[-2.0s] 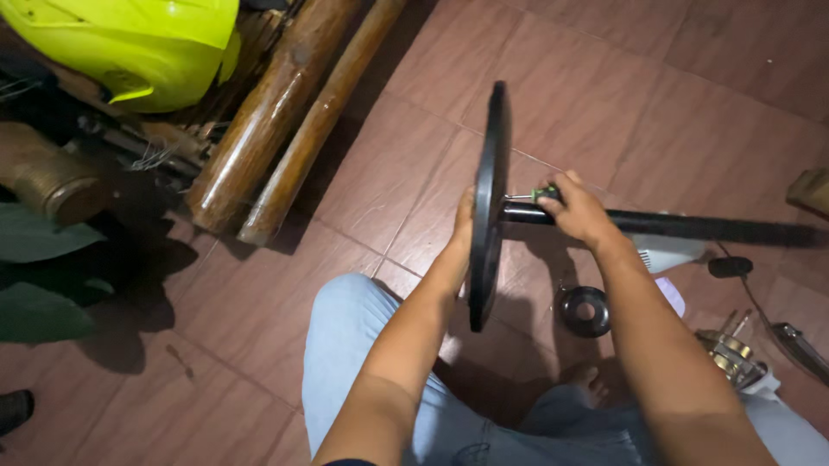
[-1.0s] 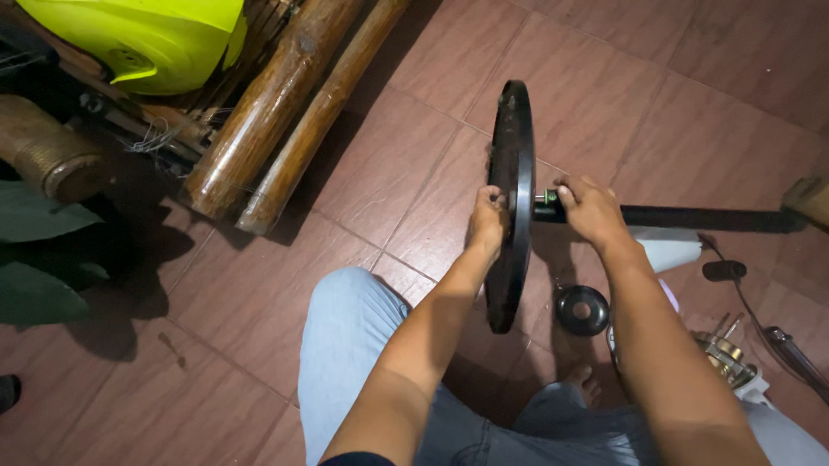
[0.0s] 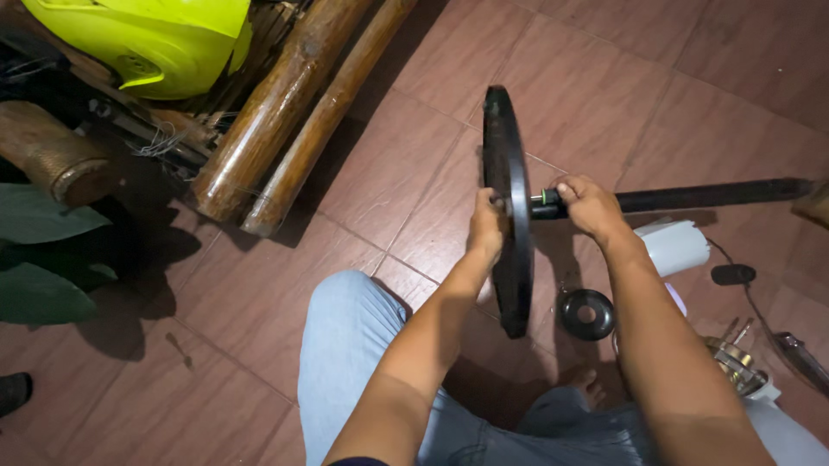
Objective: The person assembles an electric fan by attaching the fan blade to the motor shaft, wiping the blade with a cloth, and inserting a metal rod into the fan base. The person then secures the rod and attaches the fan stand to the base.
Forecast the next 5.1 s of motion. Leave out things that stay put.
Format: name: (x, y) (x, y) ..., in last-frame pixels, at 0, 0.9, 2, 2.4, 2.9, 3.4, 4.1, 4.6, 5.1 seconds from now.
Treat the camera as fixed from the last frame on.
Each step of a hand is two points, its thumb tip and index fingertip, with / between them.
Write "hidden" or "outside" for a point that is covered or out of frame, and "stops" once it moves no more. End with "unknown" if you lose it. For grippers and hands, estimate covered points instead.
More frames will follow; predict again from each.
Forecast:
black round fan base with pole: (510, 211) (509, 214) (512, 215) (519, 220) (506, 220) (474, 225) (476, 224) (483, 228) (475, 224)
stubby green and black screwdriver: (549, 197) (546, 199) (554, 197) (545, 201) (533, 206) (520, 212) (513, 212) (520, 214) (515, 210)
left hand: (499, 204)/(499, 199) (491, 196)/(501, 202) (498, 208)/(496, 205) (499, 210)/(497, 207) (489, 213)/(491, 209) (472, 215)/(475, 208) (473, 211)/(475, 207) (476, 218)/(478, 207) (479, 218)/(474, 206)
right hand: (560, 186)/(554, 188) (555, 189)/(556, 187) (548, 195)/(547, 193) (550, 212)/(553, 205) (540, 206)/(540, 197) (512, 216)/(516, 206) (512, 208)/(516, 208) (516, 204)/(524, 212) (505, 213)/(512, 202)

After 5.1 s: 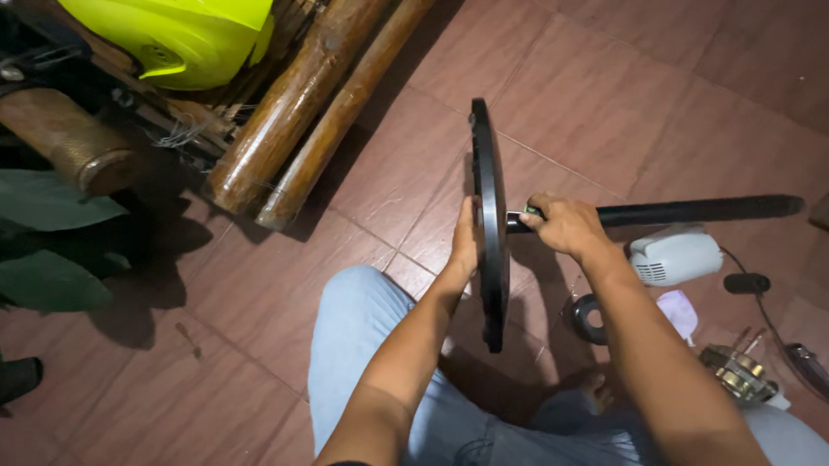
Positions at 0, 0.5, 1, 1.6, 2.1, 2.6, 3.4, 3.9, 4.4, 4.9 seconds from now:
black round fan base with pole: (491, 224) (491, 226) (481, 227) (465, 233) (492, 215) (524, 226) (511, 225) (465, 226) (470, 219) (484, 221)
stubby green and black screwdriver: (532, 211) (536, 212) (542, 204) (521, 227) (538, 206) hidden hidden (517, 208) (523, 203) (527, 204)
left hand: (495, 218)/(490, 205) (471, 202)/(493, 209) (479, 213)/(477, 197) (480, 225)/(488, 215) (493, 221)/(490, 198) (513, 232)/(495, 209) (498, 216)/(495, 213) (471, 206)/(494, 207) (489, 227)/(516, 240) (458, 205)/(487, 204)
right hand: (522, 214)/(530, 203) (526, 219)/(537, 215) (531, 216)/(550, 202) (514, 246)/(513, 239) (526, 225)/(531, 200) (543, 228)/(541, 218) (538, 214)/(537, 208) (513, 218)/(508, 200) (518, 215)/(512, 197) (520, 216)/(514, 199)

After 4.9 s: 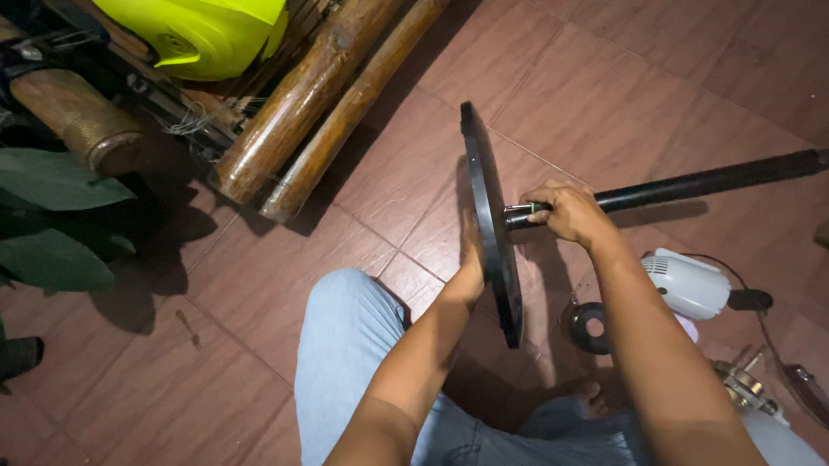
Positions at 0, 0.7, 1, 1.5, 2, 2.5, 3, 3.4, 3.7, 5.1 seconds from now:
black round fan base with pole: (492, 223) (496, 223) (492, 222) (489, 223) (492, 226) (492, 221) (491, 209) (503, 209) (503, 207) (518, 203)
stubby green and black screwdriver: (536, 207) (541, 207) (539, 204) (538, 201) (537, 204) (532, 200) (533, 191) (544, 188) (541, 185) (552, 177)
left hand: (467, 205)/(495, 206) (469, 211)/(496, 217) (470, 209)/(497, 211) (474, 209)/(496, 213) (489, 208)/(495, 200) (474, 208)/(475, 189) (467, 181)/(483, 175) (478, 185)/(495, 189) (474, 187)/(496, 193) (504, 203)/(499, 189)
right hand: (529, 219)/(523, 202) (534, 219)/(526, 203) (537, 215)/(526, 194) (534, 214)/(533, 189) (536, 196)/(536, 187) (532, 183)/(539, 182) (532, 188)/(537, 177) (549, 185)/(555, 170) (551, 177)/(556, 163) (563, 163)/(567, 166)

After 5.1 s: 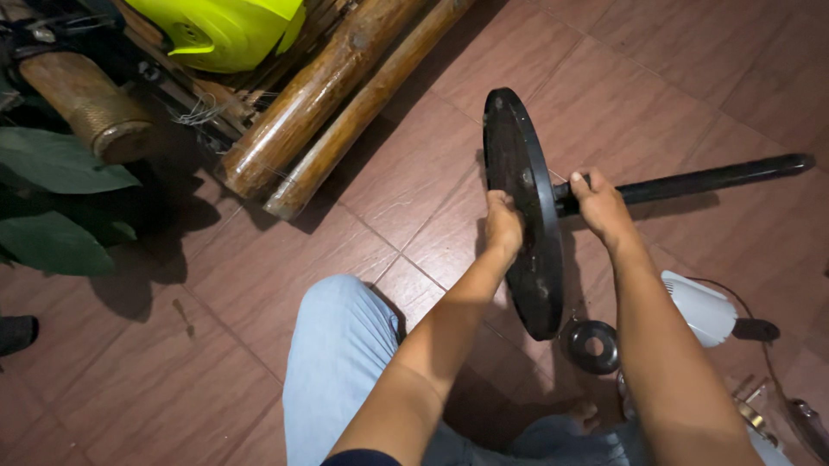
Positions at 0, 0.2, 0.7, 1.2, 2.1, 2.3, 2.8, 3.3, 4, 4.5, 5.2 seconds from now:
black round fan base with pole: (526, 214) (526, 214) (529, 219) (521, 220) (524, 221) (519, 217) (526, 222) (524, 222) (517, 220) (509, 209) (523, 229)
stubby green and black screwdriver: (563, 190) (566, 195) (563, 189) (553, 196) (562, 208) (561, 203) (566, 209) (563, 209) (560, 209) (555, 197) (558, 194)
left hand: (512, 212)/(508, 197) (511, 212)/(506, 201) (513, 214)/(511, 203) (498, 200)/(507, 204) (509, 220)/(510, 209) (509, 204)/(511, 201) (512, 215)/(516, 208) (512, 212)/(515, 208) (497, 198)/(513, 207) (499, 179)/(490, 173) (551, 172)/(572, 158)
right hand: (576, 176)/(579, 181) (579, 171)/(582, 190) (566, 178)/(570, 163) (557, 181)/(560, 182) (565, 190)/(571, 196) (559, 199)/(563, 199) (565, 192)/(568, 196) (563, 199)/(565, 204) (557, 191)/(562, 201) (553, 192)/(557, 191) (565, 191)/(566, 181)

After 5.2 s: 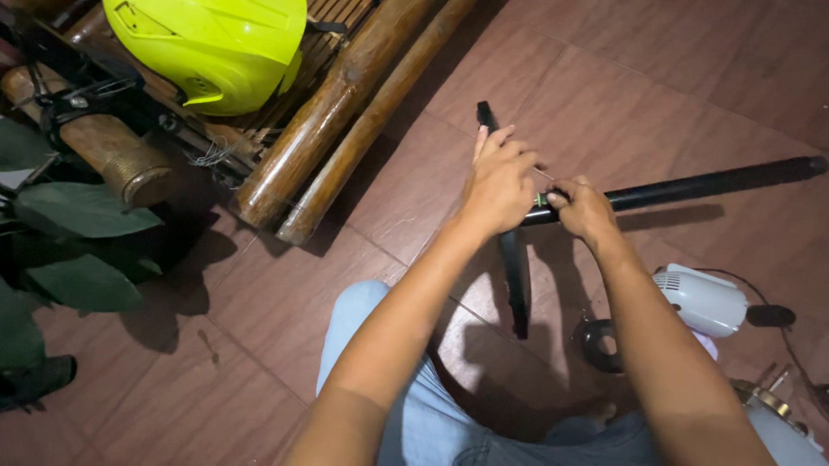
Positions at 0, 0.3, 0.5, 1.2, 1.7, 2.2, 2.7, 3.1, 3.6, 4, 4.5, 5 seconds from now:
black round fan base with pole: (510, 236) (510, 237) (511, 237) (522, 232) (533, 232) (548, 214) (556, 211) (580, 231) (581, 223) (579, 227) (576, 230) (597, 223)
stubby green and black screwdriver: (544, 199) (544, 201) (545, 201) (612, 261) (601, 271) (630, 310) (612, 313) (593, 309) (593, 319) stops
pale lavender cloth: (706, 346) (706, 346) (706, 346) (706, 346) (706, 346) (706, 346) (706, 346) (706, 346) (706, 346) (743, 400) (801, 276) (591, 269)
left hand: (523, 180)/(542, 165) (527, 177)/(542, 165) (528, 176)/(542, 166) (541, 170)/(545, 168) (549, 150)/(540, 147) (594, 179)/(582, 142) (601, 181)/(571, 164) (648, 192)/(619, 180) (630, 176)/(605, 170) (637, 177)/(607, 176) (638, 172)/(620, 158) (641, 171)/(625, 156)
right hand: (550, 196)/(551, 186) (551, 194)/(553, 187) (552, 192)/(555, 186) (611, 245)/(604, 234) (601, 244)/(591, 245) (632, 296)/(624, 289) (610, 312)/(598, 306) (581, 308)/(574, 308) (584, 323)/(588, 324) (653, 398)/(683, 417) (749, 253)/(757, 251) (562, 261)/(567, 248)

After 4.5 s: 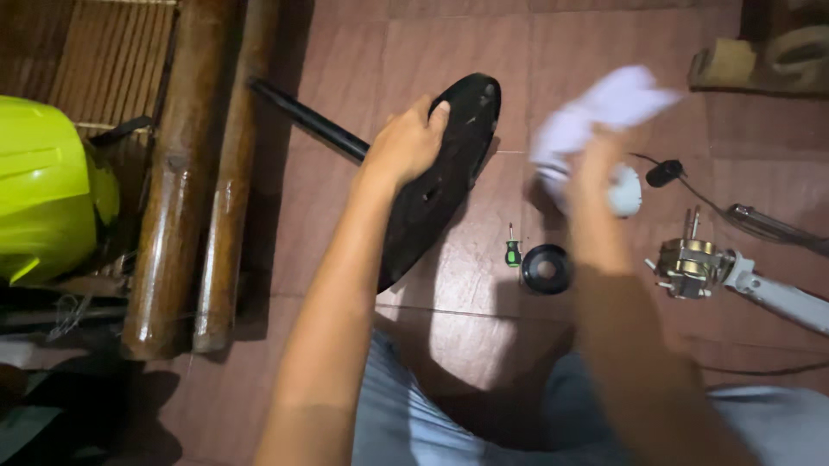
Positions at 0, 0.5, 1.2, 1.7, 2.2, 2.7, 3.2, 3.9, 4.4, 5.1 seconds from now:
black round fan base with pole: (434, 181) (444, 166) (433, 151) (432, 165) (432, 164) (438, 166) (436, 166) (448, 160) (443, 163) (441, 166)
pale lavender cloth: (596, 119) (438, 213) (403, 185) (422, 225) (440, 173) (407, 246) (398, 294) (414, 265) (413, 233) (497, 159)
right hand: (598, 112)/(604, 106) (461, 209)/(459, 195) (436, 171)/(423, 184) (440, 221)/(446, 213) (450, 195)/(446, 180) (407, 270)/(403, 244) (410, 283)/(407, 274) (435, 262)/(429, 263) (439, 211)/(437, 198) (491, 144)/(497, 135)

